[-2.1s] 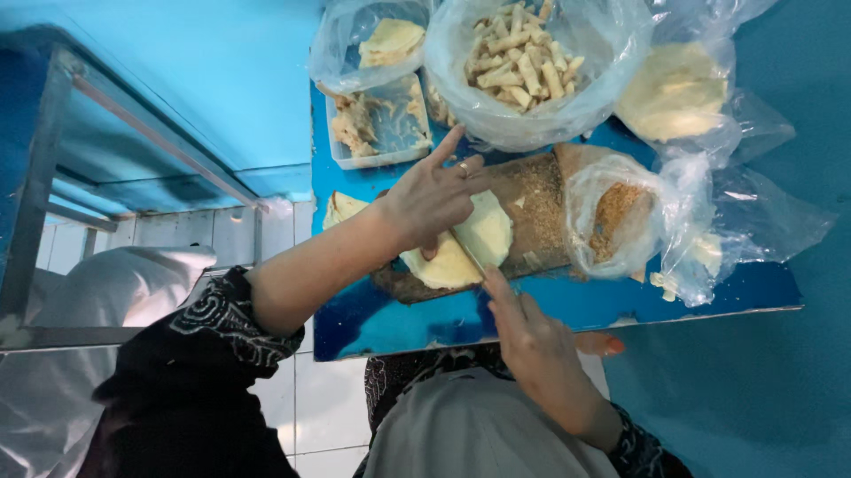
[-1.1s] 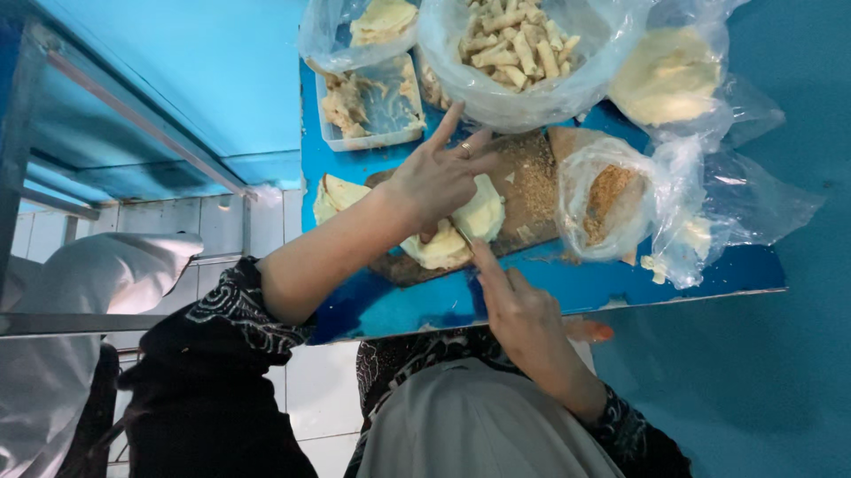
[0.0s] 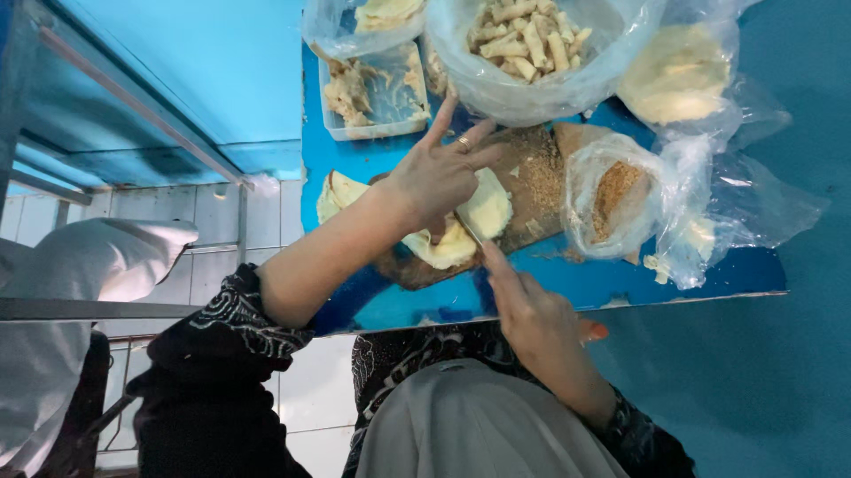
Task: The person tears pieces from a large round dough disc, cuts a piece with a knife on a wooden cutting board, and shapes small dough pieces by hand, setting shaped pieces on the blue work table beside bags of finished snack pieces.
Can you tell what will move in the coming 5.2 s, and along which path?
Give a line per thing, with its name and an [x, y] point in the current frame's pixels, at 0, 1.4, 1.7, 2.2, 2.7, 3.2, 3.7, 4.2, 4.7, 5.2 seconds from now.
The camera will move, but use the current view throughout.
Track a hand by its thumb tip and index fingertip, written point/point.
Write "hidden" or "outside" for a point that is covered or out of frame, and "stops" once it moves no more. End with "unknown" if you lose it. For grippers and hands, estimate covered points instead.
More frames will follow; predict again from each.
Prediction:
knife with wooden handle: [479, 240] [498, 267] [501, 270] [495, 266] [528, 282] [552, 290] [595, 298] [507, 180] [504, 188] [507, 179]
left hand: [424, 232]/[448, 191] [425, 229]/[449, 180] [424, 234]/[449, 183] [427, 234]/[455, 179] [432, 249]/[458, 182] [435, 255]/[467, 168] [438, 254]/[467, 177] [438, 256]/[464, 175] [437, 257]/[463, 171] [451, 246]/[460, 163]
right hand: [493, 288]/[491, 244] [513, 310]/[511, 267] [520, 312]/[514, 270] [518, 323]/[515, 276] [566, 330]/[558, 284] [599, 332]/[587, 289] [665, 355]/[647, 327] [502, 250]/[581, 177] [523, 247]/[590, 200] [520, 243]/[591, 191]

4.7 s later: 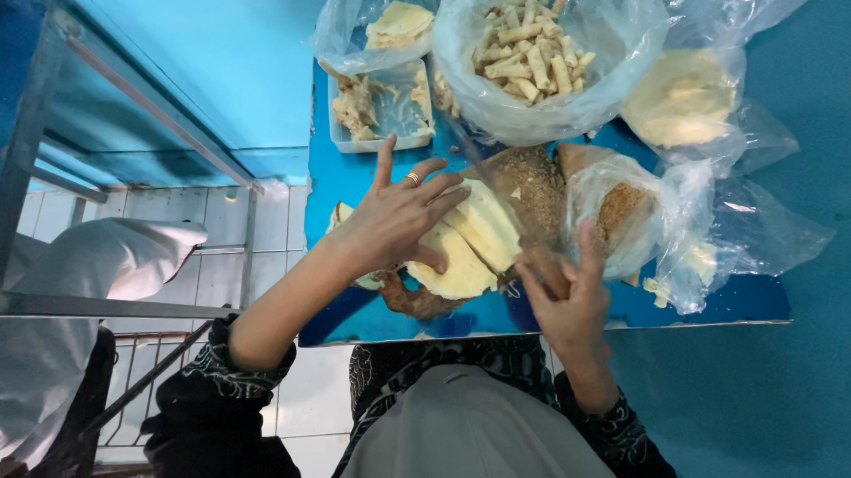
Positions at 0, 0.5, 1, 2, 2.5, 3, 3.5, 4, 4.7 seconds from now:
knife with wooden handle: [503, 207] [506, 198] [534, 146] [521, 218] [484, 253] [479, 259] [478, 261] [497, 284] [715, 237]
left hand: [435, 272]/[464, 188] [449, 262]/[461, 180] [456, 198]/[460, 181] [421, 260]/[440, 228] [416, 273]/[432, 231] [422, 275]/[435, 236] [426, 277]/[436, 250] [423, 274]/[433, 253] [421, 271]/[430, 260]
right hand: [520, 266]/[587, 223] [517, 261]/[588, 214] [534, 217]/[617, 166] [542, 285]/[563, 235] [510, 298]/[508, 254] [501, 307]/[493, 259] [505, 313]/[495, 267] [532, 335]/[524, 287] [678, 273]/[725, 258]

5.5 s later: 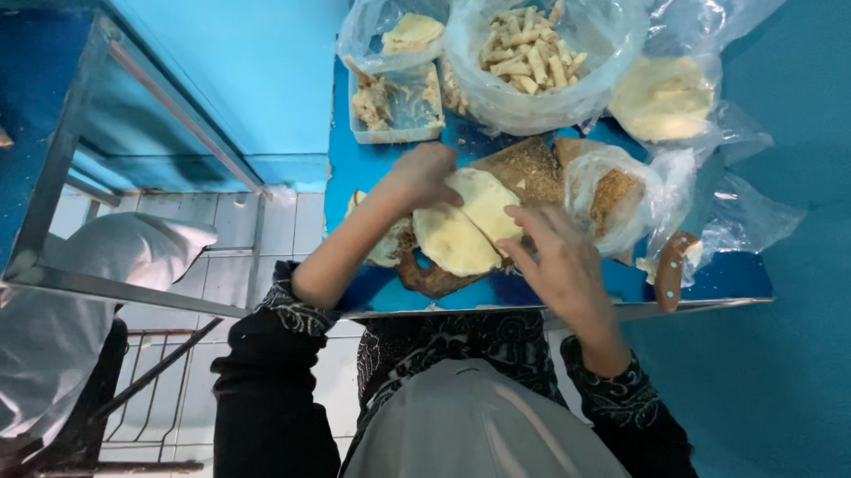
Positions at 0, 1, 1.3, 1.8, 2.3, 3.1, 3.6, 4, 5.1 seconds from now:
thin half-round dough piece: hidden hidden hidden hidden hidden [486, 202] [474, 201] [582, 225] [506, 214]
left hand: [457, 203]/[446, 175] [421, 218]/[418, 174] [429, 262]/[428, 180] [431, 211]/[442, 187] [429, 251]/[434, 236] [428, 255]/[433, 241] [428, 261]/[448, 235] [433, 279]/[455, 235] [472, 200]/[498, 172]
right hand: [503, 242]/[511, 211] [473, 279]/[458, 257] [466, 252]/[463, 238] [466, 198]/[458, 179] [469, 205]/[483, 171] [482, 197]/[475, 173] [480, 195]/[489, 151] [585, 200]/[586, 193] [520, 223]/[514, 160]

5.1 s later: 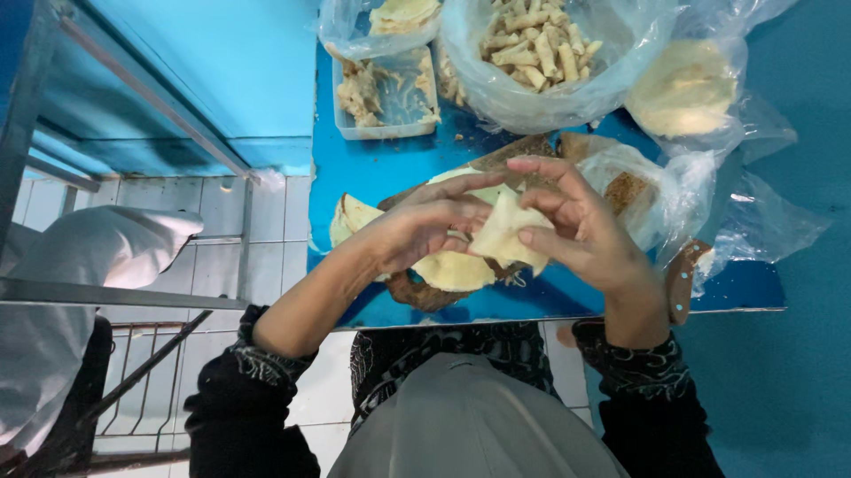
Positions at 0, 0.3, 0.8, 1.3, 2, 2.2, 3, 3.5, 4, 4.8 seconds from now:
knife with wooden handle: [703, 232] [703, 232] [703, 232] [703, 232] [711, 231] [727, 230] [500, 277] [487, 267] [723, 302] [711, 240]
thin half-round dough piece: [509, 231] [520, 234] [490, 216] [488, 216] hidden hidden hidden hidden hidden hidden
left hand: [472, 217]/[501, 181] [490, 252]/[506, 229] [477, 182]/[474, 167] [474, 185]/[481, 161] [475, 214]/[499, 198] [444, 234]/[475, 207] [445, 281]/[450, 250] [448, 272]/[450, 244] [440, 278]/[448, 252] [423, 235]/[411, 195]
right hand: [525, 242]/[519, 170] [535, 219]/[545, 154] [518, 222]/[539, 176] [508, 233]/[527, 198] [660, 283]/[705, 246] [724, 272]/[745, 257] [537, 328]/[541, 285] [527, 334]/[520, 286] [755, 371]/[792, 333] [679, 286]/[738, 258]

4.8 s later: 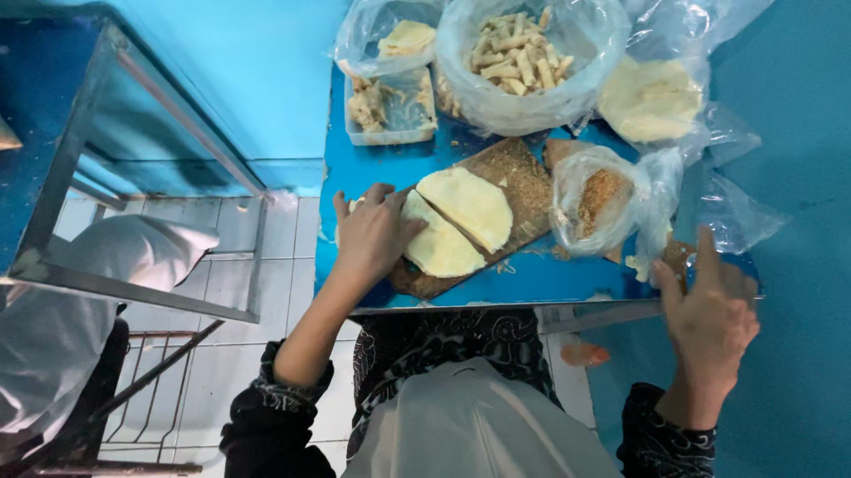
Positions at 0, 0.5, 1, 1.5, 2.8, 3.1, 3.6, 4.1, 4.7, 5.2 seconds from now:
stack of pale dough sheets: [455, 222] [455, 223] [450, 226] [457, 229] [480, 200] [473, 203] [469, 202] [467, 167] [455, 208] [463, 221]
left hand: [421, 223]/[410, 188] [427, 225]/[418, 185] [419, 230]/[416, 182] [431, 237]/[457, 169] [465, 181]/[469, 142] [457, 190]/[455, 156] [449, 193]/[465, 149] [458, 191]/[455, 153] [445, 245]/[448, 218] [445, 210]/[441, 191]
right hand: [654, 269]/[704, 239] [529, 245]/[509, 214] [484, 229]/[467, 205] [485, 216]/[478, 179] [506, 204]/[509, 171] [490, 220]/[492, 200] [490, 245]/[489, 208] [489, 176]/[488, 149] [506, 210]/[476, 189] [507, 209]/[484, 187]

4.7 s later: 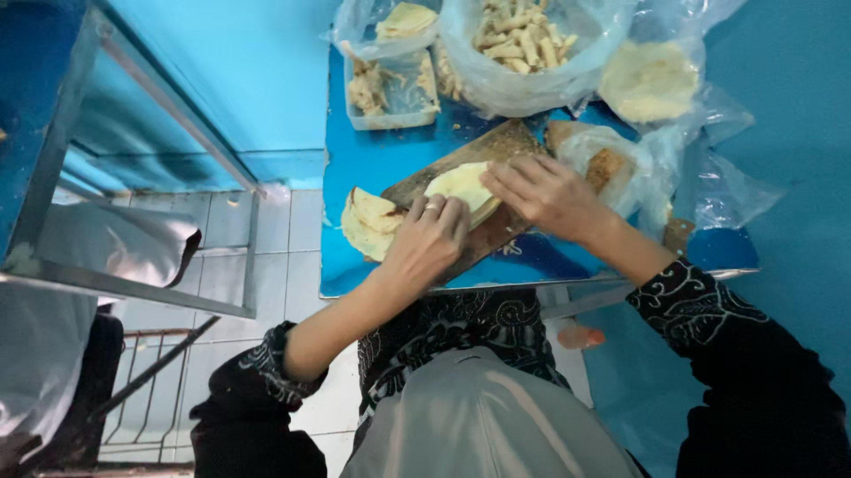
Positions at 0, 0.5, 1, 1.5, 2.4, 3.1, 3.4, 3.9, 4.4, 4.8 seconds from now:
knife with wooden handle: [683, 206] [683, 206] [683, 206] [683, 206] [683, 206] [683, 206] [683, 206] [683, 206] [703, 214] [790, 249]
stack of pale dough sheets: [463, 194] [469, 208] [468, 207] [443, 206] [449, 216] [460, 198] [453, 201] [474, 204] stops
left hand: [455, 232]/[457, 204] [454, 197]/[449, 178] [450, 208]/[450, 179] [411, 237]/[429, 212] [442, 219]/[449, 199] [435, 251]/[450, 222] [426, 259]/[446, 230] [442, 261]/[460, 231] [443, 251]/[453, 231] [429, 250]/[430, 223]
right hand: [515, 195]/[485, 174] [519, 194]/[496, 172] [530, 189]/[507, 169] [473, 222]/[460, 184] [469, 230]/[457, 184] [496, 201]/[481, 184] [493, 211]/[471, 189] [664, 217]/[677, 198] [709, 257]/[717, 237] [750, 285]/[786, 267]

